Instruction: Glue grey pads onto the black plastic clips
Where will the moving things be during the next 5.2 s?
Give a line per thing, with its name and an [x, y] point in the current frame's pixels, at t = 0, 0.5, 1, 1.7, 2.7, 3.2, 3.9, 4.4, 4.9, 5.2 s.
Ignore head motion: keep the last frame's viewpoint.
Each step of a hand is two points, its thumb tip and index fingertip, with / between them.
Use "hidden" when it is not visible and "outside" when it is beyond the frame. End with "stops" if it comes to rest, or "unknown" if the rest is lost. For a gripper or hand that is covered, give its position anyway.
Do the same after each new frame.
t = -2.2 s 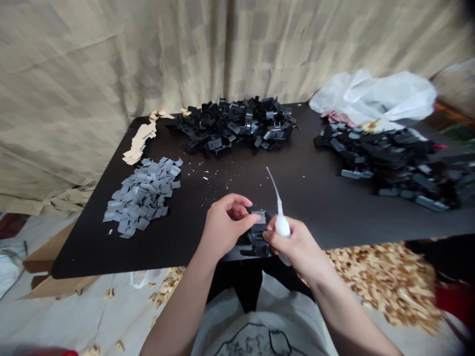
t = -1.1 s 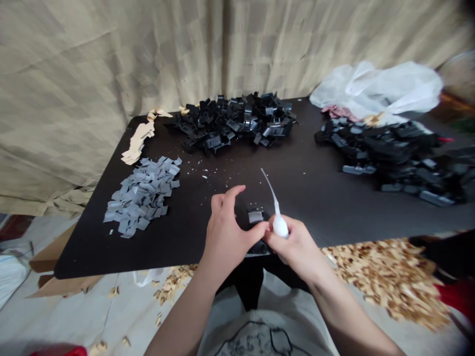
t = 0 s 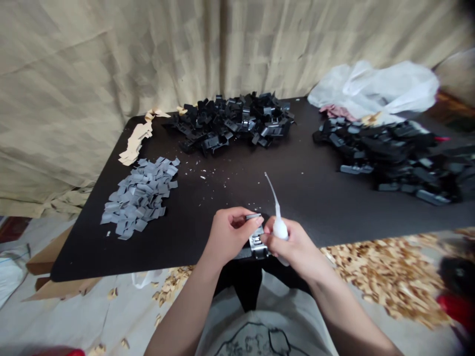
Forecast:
white glue bottle with long nozzle: [280, 228] [285, 226] [297, 226] [307, 189] [248, 129] [212, 140] [313, 207] [340, 229] [301, 218] [331, 192]
black plastic clip with grey pad: [257, 237] [263, 235] [272, 235] [285, 198] hidden hidden hidden hidden hidden hidden
black plastic clip: hidden hidden hidden hidden hidden hidden [279, 194] [297, 201] [272, 202] [263, 202]
grey square pad: hidden hidden hidden hidden hidden hidden [235, 215] [283, 229] [276, 216] [267, 209]
left hand: [263, 220]/[263, 221] [267, 216]/[271, 215] [267, 202]/[278, 215] [244, 200]/[251, 207] [156, 187]/[154, 179] [171, 187]/[169, 182] [219, 219]/[227, 224] [264, 231]/[277, 236] [275, 210]/[268, 217] [268, 201]/[261, 210]
right hand: [261, 236]/[269, 239] [267, 235]/[273, 235] [279, 233]/[283, 231] [289, 190]/[295, 197] [242, 137]/[242, 133] [205, 147]/[213, 148] [277, 207]/[289, 199] [293, 225]/[306, 216] [271, 220]/[282, 217] [307, 193]/[315, 201]

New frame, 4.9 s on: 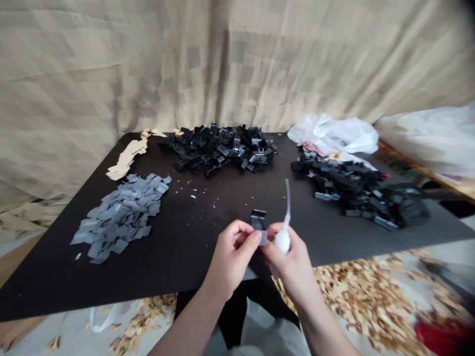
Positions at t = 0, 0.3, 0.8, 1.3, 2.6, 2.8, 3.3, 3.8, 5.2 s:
white glue bottle with long nozzle: [283, 239] [307, 217] [315, 180] [298, 185] [300, 183] [308, 179] [273, 233] [272, 236] [270, 242]
black plastic clip: [258, 223] [250, 223] [261, 224] [263, 226] [263, 225] [261, 225] [252, 223] [248, 241] [246, 245]
grey square pad: [262, 237] [254, 230] [270, 237] [273, 241] [273, 238] [271, 238] [259, 238] [250, 226] [246, 227]
left hand: [261, 232]/[254, 238] [254, 222]/[249, 231] [270, 230]/[268, 235] [273, 233]/[269, 239] [275, 232]/[272, 236] [272, 231]/[269, 236] [261, 233]/[258, 238] [249, 224]/[244, 222] [242, 223]/[238, 223]
right hand: [257, 241]/[267, 238] [287, 217]/[295, 224] [321, 171]/[327, 171] [301, 170]/[307, 175] [305, 169]/[309, 172] [312, 177]/[316, 178] [255, 231]/[259, 239] [252, 232]/[260, 245] [251, 240]/[258, 252]

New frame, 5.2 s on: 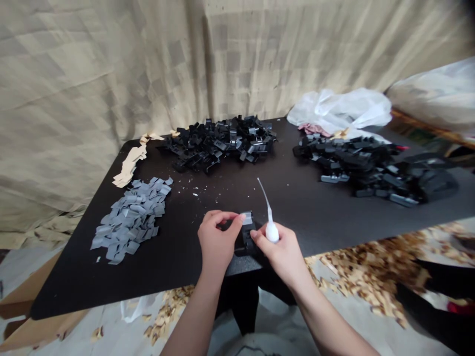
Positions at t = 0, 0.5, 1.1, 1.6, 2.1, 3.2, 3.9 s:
white glue bottle with long nozzle: [272, 231] [271, 232] [270, 233] [268, 236] [270, 239] [270, 238] [285, 233]
black plastic clip: [247, 236] [247, 237] [247, 238] [245, 242] [244, 249] [245, 248] [259, 240]
grey square pad: [246, 219] [246, 219] [247, 219] [244, 222] [242, 224] [241, 223] [256, 220]
left hand: [241, 215]/[239, 216] [240, 216]/[238, 219] [244, 217]/[239, 216] [247, 221]/[251, 226] [252, 224]/[257, 231] [247, 225]/[252, 222] [220, 207]/[248, 210]
right hand: [251, 232]/[260, 242] [251, 233]/[260, 243] [250, 235]/[260, 244] [247, 238]/[258, 247] [250, 243]/[262, 252] [249, 242]/[261, 250] [262, 233]/[272, 239]

